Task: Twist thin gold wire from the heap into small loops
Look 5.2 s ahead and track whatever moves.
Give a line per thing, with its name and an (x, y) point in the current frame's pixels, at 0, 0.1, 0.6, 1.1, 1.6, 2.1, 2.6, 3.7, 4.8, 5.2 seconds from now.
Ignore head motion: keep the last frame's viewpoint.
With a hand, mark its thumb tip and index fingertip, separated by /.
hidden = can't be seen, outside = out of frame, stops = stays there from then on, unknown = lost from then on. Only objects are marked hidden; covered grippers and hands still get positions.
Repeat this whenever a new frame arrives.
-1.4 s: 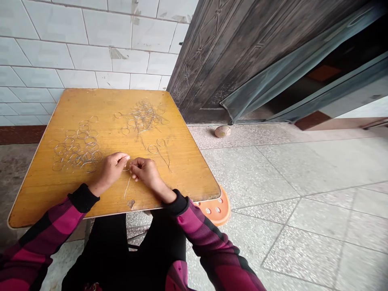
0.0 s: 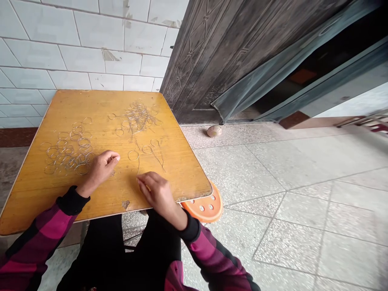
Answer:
thin gold wire piece: hidden hidden hidden hidden (76, 145) (116, 162) (121, 158) (123, 171) (110, 150) (112, 145)
left hand: (118, 158)/(118, 160) (116, 157)/(117, 158) (80, 142)/(81, 142) (76, 171)/(80, 177) (75, 143)/(76, 146) (108, 147)/(108, 151) (111, 149)/(111, 150) (124, 176)/(122, 180) (110, 148)/(109, 152) (106, 144)/(109, 142)
right hand: (140, 180)/(136, 177) (137, 188)/(132, 183) (137, 200)/(131, 193) (138, 211)/(130, 205) (134, 184)/(128, 182) (123, 152)/(123, 157) (127, 152)/(128, 154) (124, 166)/(123, 170) (109, 171)/(111, 175) (125, 166)/(120, 166)

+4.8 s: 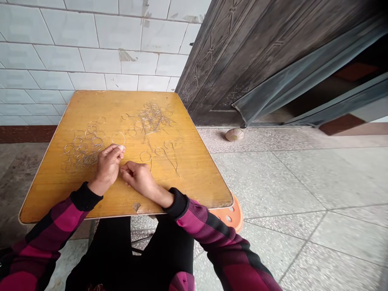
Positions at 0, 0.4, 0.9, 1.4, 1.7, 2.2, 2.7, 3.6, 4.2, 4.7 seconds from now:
thin gold wire piece: (123, 150) (126, 145) (134, 161) (135, 162) (133, 160) (128, 160) (131, 160) (129, 160) (128, 159) (122, 158)
left hand: (124, 148)/(122, 152) (120, 144)/(122, 142) (125, 156)/(125, 159) (128, 158)/(128, 162) (131, 157)/(130, 162) (126, 153)/(127, 157) (129, 154)/(130, 158) (128, 154)/(127, 159) (127, 152)/(126, 157) (121, 147)/(120, 151)
right hand: (121, 172)/(122, 176) (137, 167)/(132, 167) (146, 163)/(144, 167) (147, 162)/(142, 164) (138, 161)/(138, 166) (129, 164)/(129, 169) (133, 162)/(135, 168) (130, 162)/(131, 168) (125, 161)/(127, 167) (122, 166)/(124, 171)

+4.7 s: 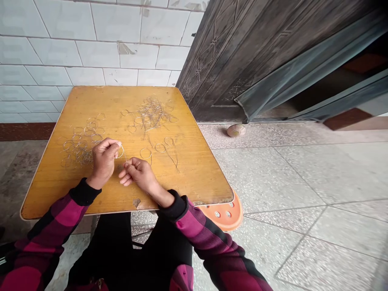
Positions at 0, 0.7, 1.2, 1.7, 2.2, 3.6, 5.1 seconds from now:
thin gold wire piece: (149, 155) (149, 155) (149, 155) (149, 155) (149, 155) (149, 155) (142, 153)
thin gold wire piece: (122, 154) (124, 160) (131, 166) (139, 171) (142, 173) (134, 168) (140, 168)
left hand: (120, 144)/(120, 147) (122, 145)/(121, 149) (130, 152)/(127, 155) (134, 154)/(135, 160) (134, 160)/(133, 162) (131, 165)/(135, 164) (128, 159)/(132, 158)
right hand: (122, 163)/(124, 167) (125, 174)/(127, 177) (145, 178)/(144, 180) (141, 166)/(142, 172) (144, 167)/(147, 175) (140, 171)/(136, 170) (144, 152)/(144, 149)

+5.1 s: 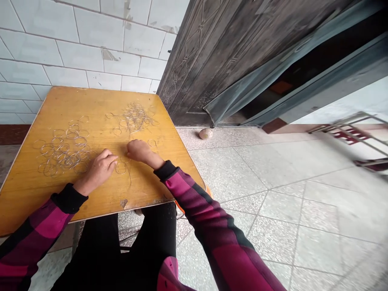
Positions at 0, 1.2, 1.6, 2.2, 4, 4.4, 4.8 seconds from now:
small bunch of looped gold wires: (150, 145) (145, 156) (144, 158) hidden hidden hidden hidden
thin gold wire piece: hidden hidden hidden hidden hidden (88, 144) (121, 161)
tangle of gold wire rings: hidden hidden hidden hidden hidden (85, 151) (112, 166)
right hand: (130, 153)/(130, 151) (144, 151)/(142, 149) (144, 151)/(143, 152) unknown

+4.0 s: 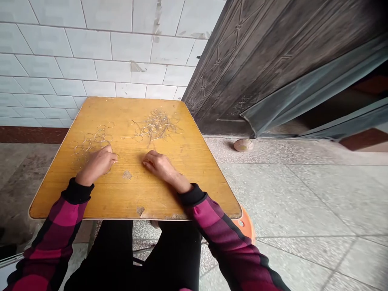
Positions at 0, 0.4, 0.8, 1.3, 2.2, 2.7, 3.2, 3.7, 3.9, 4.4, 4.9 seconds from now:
thin gold wire piece: hidden (112, 147) (141, 166) (135, 159) (139, 157) (140, 163) (147, 160) (137, 166) (138, 168) (136, 169) (138, 163)
tangle of gold wire rings: hidden (109, 153) (132, 170) (126, 160) (128, 168) (129, 170) (127, 173) (129, 174) (130, 174) (117, 171) hidden
right hand: (146, 162)/(143, 161) (147, 161)/(144, 162) (138, 164)/(135, 164) (147, 158)/(142, 159) (147, 151)/(144, 156) (149, 160)/(143, 158) (151, 158)/(146, 155) (143, 160)/(140, 159) (142, 163)/(137, 161) (145, 162)/(138, 158) (145, 161)/(139, 158)

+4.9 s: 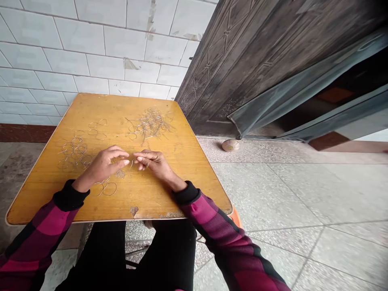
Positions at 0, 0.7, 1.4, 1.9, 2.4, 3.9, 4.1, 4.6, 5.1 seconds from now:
thin gold wire piece: (132, 161) (135, 163) (134, 161) (134, 163) (126, 151) (139, 165) (139, 170) (134, 156) (131, 164)
left hand: (127, 160)/(129, 157) (132, 164)/(132, 169) (134, 164)/(132, 173) (136, 168)/(134, 176) (129, 155)/(129, 158) (128, 159)/(131, 152) (132, 169)/(138, 169) (129, 155)/(129, 151) (132, 160)/(133, 160)
right hand: (138, 159)/(132, 155) (138, 155)/(138, 161) (136, 159)/(137, 163) (136, 159)/(137, 163) (134, 165)/(133, 162) (147, 168)/(144, 172) (147, 176)/(143, 179) (145, 159)/(143, 160) (132, 163)/(134, 171)

